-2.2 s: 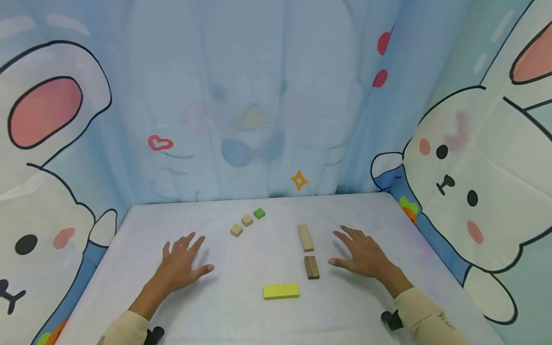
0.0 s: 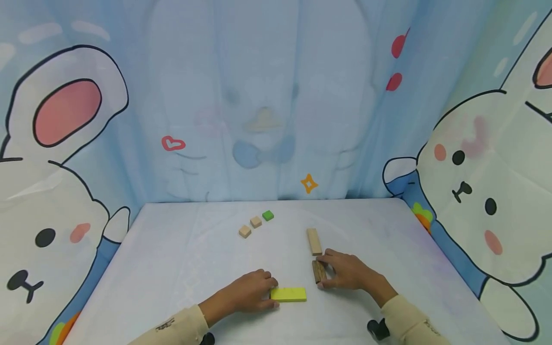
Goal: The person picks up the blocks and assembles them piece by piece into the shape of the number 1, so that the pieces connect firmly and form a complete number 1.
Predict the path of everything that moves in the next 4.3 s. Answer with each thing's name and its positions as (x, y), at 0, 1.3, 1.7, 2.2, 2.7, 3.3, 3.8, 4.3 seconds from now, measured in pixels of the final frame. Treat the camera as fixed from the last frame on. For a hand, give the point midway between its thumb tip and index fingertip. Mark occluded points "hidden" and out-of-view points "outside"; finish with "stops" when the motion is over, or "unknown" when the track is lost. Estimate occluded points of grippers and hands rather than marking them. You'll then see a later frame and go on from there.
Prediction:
dark brown wooden block: (319, 271) (317, 271) (314, 270) (307, 268) (299, 269) (291, 273) (287, 274) (285, 275)
right hand: (330, 270) (330, 268) (326, 266) (320, 264) (312, 265) (304, 269) (300, 270) (299, 271)

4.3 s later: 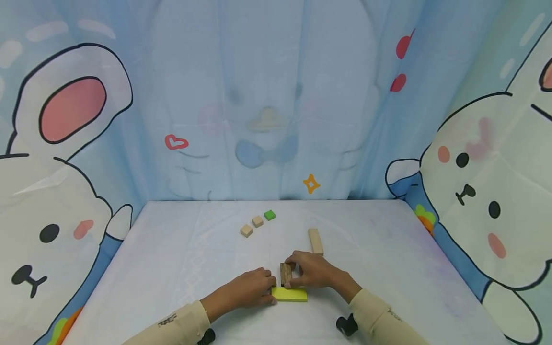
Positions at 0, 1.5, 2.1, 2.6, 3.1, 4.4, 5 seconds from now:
right hand: (300, 271) (298, 272) (298, 272) (299, 272) (308, 263) (331, 238) (329, 239)

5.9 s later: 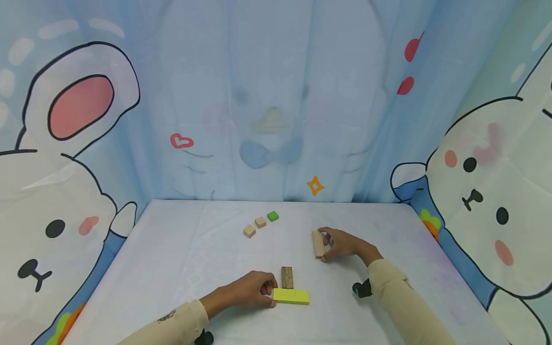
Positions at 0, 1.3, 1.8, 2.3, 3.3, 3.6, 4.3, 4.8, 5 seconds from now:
long light wooden block: (318, 244) (306, 248) (301, 248) (298, 248) (292, 249) (290, 249) (287, 250) stops
right hand: (333, 242) (321, 246) (316, 245) (313, 244) (307, 245) (306, 246) (303, 248) stops

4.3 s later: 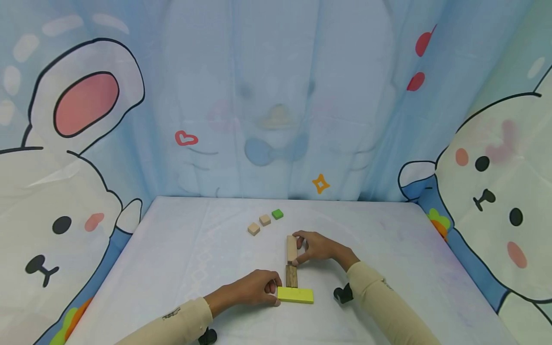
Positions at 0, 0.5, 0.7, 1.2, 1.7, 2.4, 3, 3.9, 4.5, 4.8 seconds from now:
right hand: (308, 247) (306, 248) (306, 248) (306, 248) (306, 248) (306, 248) (305, 248) (305, 236) (303, 222) (300, 217)

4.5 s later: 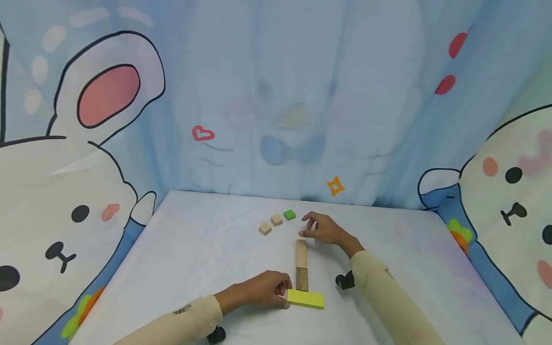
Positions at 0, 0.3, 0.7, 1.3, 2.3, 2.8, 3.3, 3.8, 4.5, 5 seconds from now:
small green cube: (289, 215) (289, 215) (289, 215) (289, 215) (289, 218) (291, 219) (294, 223) (298, 225) (300, 228) (302, 229)
right hand: (316, 225) (313, 219) (310, 216) (307, 214) (305, 217) (307, 219) (311, 222) (314, 224) (317, 227) (318, 229)

